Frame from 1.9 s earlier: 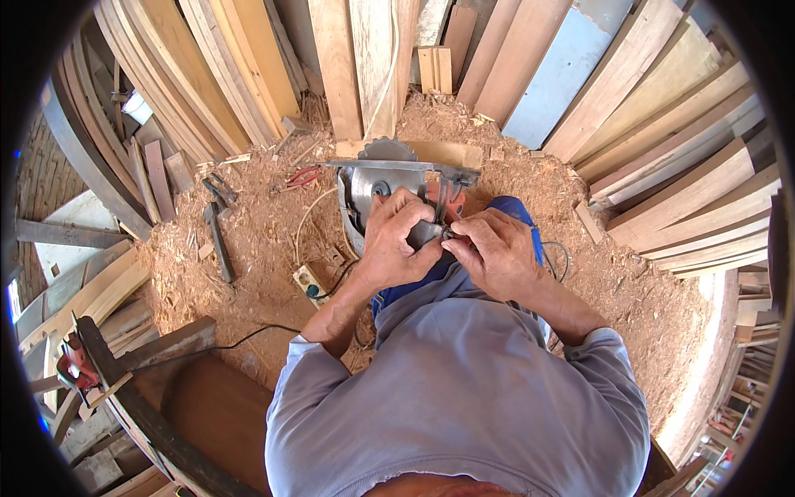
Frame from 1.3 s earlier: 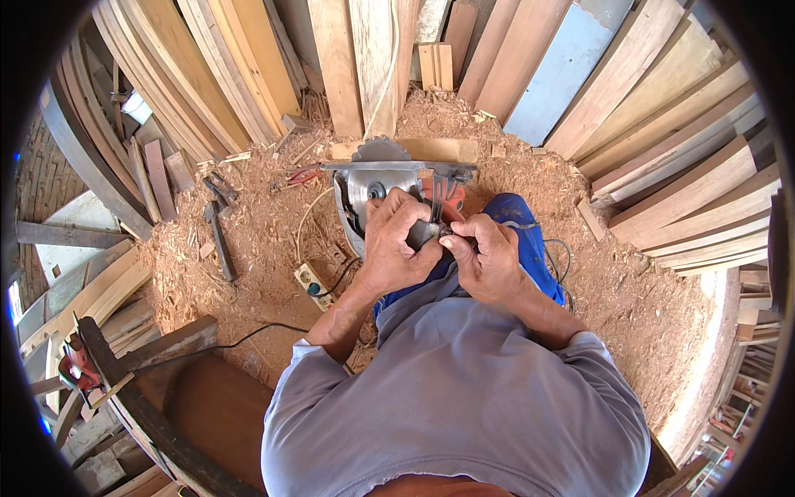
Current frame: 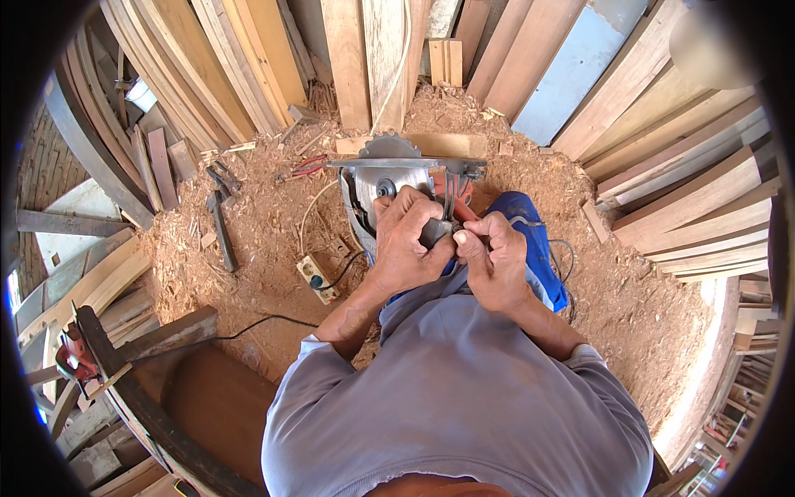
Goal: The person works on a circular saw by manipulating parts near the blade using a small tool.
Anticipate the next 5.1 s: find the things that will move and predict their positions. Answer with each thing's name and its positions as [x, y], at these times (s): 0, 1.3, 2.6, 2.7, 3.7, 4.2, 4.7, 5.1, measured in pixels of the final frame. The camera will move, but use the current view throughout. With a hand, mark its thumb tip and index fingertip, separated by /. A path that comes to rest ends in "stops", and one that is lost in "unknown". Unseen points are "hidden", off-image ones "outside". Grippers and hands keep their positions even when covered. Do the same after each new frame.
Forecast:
small metal wing screw: [457, 229] [462, 233] [455, 252] [456, 249] [456, 245] stops
left hand: [445, 235]/[442, 217] [451, 236]/[446, 218] [443, 259]/[441, 241] [443, 258]/[441, 240] [446, 253]/[442, 236] [442, 251]/[441, 231] [448, 246]/[446, 226] [448, 248]/[446, 229]
right hand: [458, 235]/[466, 232] [463, 246]/[468, 223] [459, 263]/[465, 244] [458, 262]/[465, 243] [458, 256]/[471, 243] [455, 250]/[469, 246] [464, 248]/[475, 239] [466, 242]/[470, 252]

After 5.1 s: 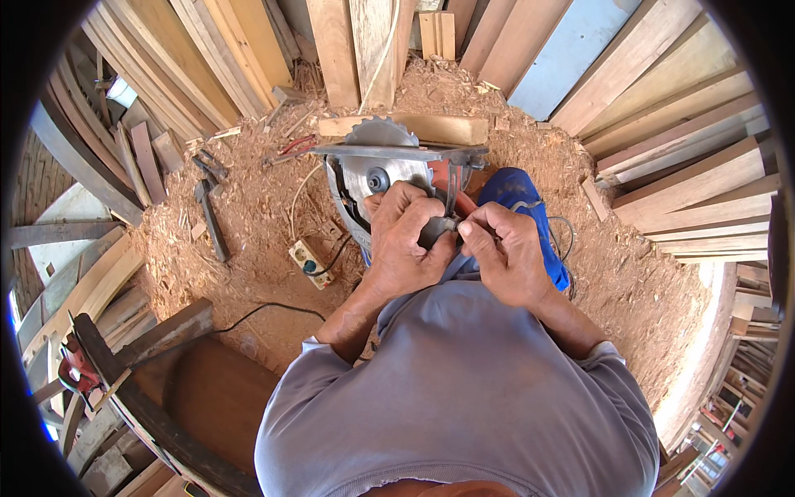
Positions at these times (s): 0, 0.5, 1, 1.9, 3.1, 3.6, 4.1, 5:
circular saw: [396, 180] [396, 177] [387, 192] [387, 192] [392, 187] [392, 187] [390, 192] [386, 203]
small metal wing screw: [458, 225] [456, 229] [445, 249] [449, 239] [456, 236] [455, 236] [456, 248] [452, 261]
left hand: [445, 233]/[443, 213] [438, 236]/[440, 209] [433, 256]/[431, 233] [436, 247]/[430, 228] [439, 241]/[438, 220] [439, 242]/[438, 221] [440, 252]/[435, 228] [440, 265]/[436, 245]
right hand: [464, 227]/[468, 237] [462, 218]/[463, 242] [453, 251]/[462, 252] [448, 251]/[461, 234] [457, 248]/[470, 238] [463, 236]/[468, 254] [465, 248]/[469, 261] [458, 269]/[463, 248]

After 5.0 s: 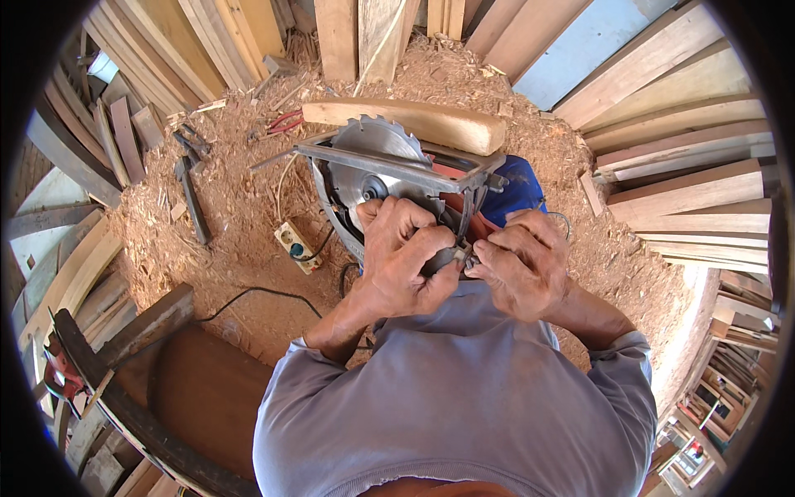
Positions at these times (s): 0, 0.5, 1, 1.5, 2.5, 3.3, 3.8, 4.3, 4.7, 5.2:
circular saw: [396, 191] [394, 187] [413, 166] [405, 174] [406, 170] [405, 174] stops
small metal wing screw: [468, 260] [464, 250] [479, 226] [471, 232] [473, 224] [472, 228] stops
left hand: [451, 262]/[453, 243] [447, 255]/[448, 234] [457, 229]/[458, 211] [458, 237]/[451, 215] [460, 231]/[452, 207] [463, 234]/[452, 215] [464, 234]/[451, 214] [457, 242]/[450, 221] stops
right hand: [472, 268]/[482, 248] [464, 262]/[478, 248] [485, 236]/[497, 226] [472, 243]/[486, 231] [479, 235]/[492, 227] [474, 240]/[486, 234] [474, 237]/[486, 233] [469, 251]/[488, 241] [470, 245]/[487, 242] [475, 236]/[492, 249]

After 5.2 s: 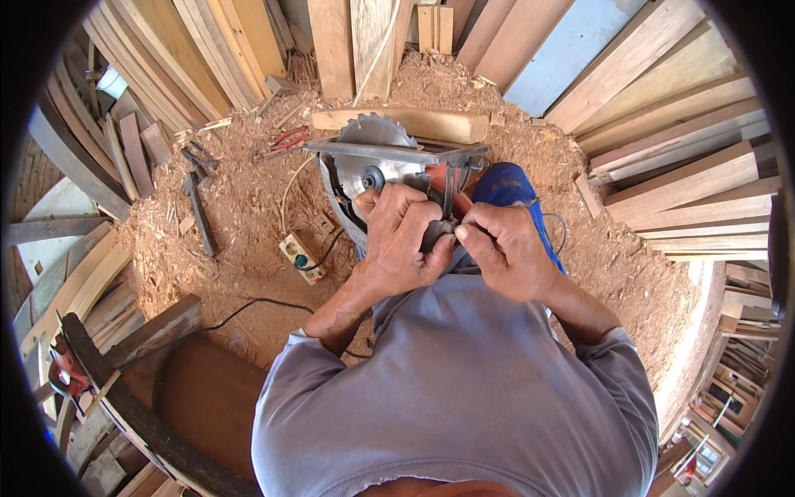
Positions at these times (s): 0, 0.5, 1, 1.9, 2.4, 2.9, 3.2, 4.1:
circular saw: [393, 181] [395, 180] [396, 186] [388, 188] [385, 191] stops
small metal wing screw: [456, 227] [458, 227] [469, 235] [452, 241] [450, 245] [446, 253] stops
left hand: [448, 237]/[437, 218] [444, 235]/[438, 213] [451, 242]/[448, 219] [437, 251]/[435, 224] [434, 252]/[427, 226] [431, 260]/[427, 237] stops
right hand: [461, 232]/[479, 245] [464, 222]/[462, 247] [470, 228]/[474, 246] [459, 234]/[461, 260] [456, 241]/[465, 264] [452, 251]/[462, 272] stops

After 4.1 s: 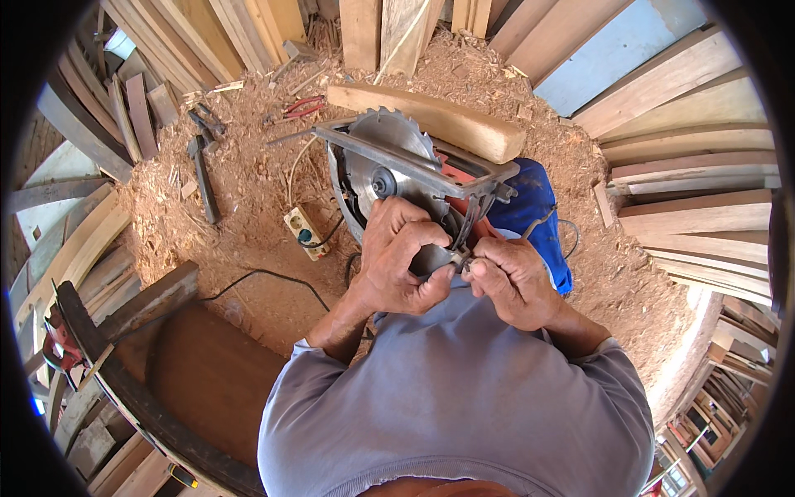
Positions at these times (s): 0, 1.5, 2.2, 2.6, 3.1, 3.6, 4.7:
circular saw: [405, 189] [402, 180] [410, 187] [417, 192] [415, 192] [416, 189] [419, 179]
small metal wing screw: [466, 262] [440, 249] [475, 256] [486, 263] [484, 265] [481, 264] [484, 249]
left hand: [448, 266]/[445, 239] [426, 248]/[424, 220] [452, 267]/[444, 216] [462, 278]/[459, 228] [465, 272]/[465, 248] [463, 262]/[464, 251] [465, 253]/[469, 232]
right hand: [472, 263]/[481, 281] [445, 259]/[458, 265] [479, 260]/[479, 274] [491, 265]/[492, 280] [487, 268]/[487, 281] [488, 261]/[486, 280] [498, 236]/[489, 269]

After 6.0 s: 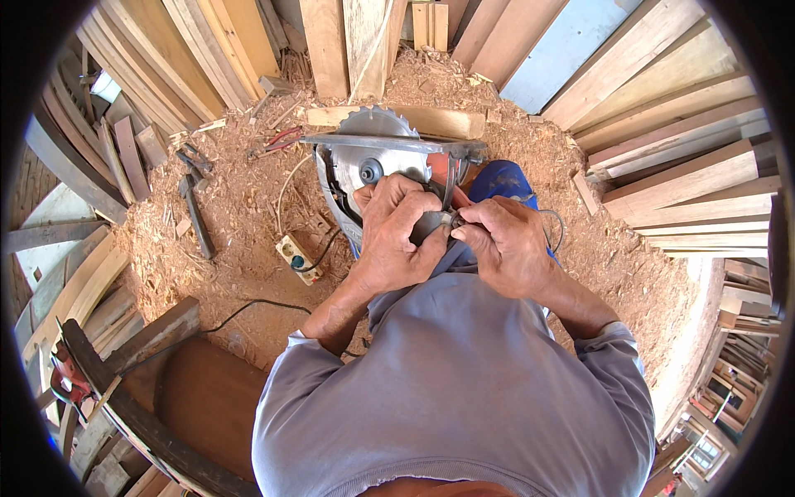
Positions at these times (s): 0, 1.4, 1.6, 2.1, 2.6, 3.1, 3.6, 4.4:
right hand: [458, 235]/[466, 217] [456, 232]/[465, 221] [455, 232]/[465, 222] [458, 232]/[470, 217] [455, 229]/[464, 222] [460, 229]/[472, 228] [457, 238]/[471, 245] [455, 226]/[460, 248]

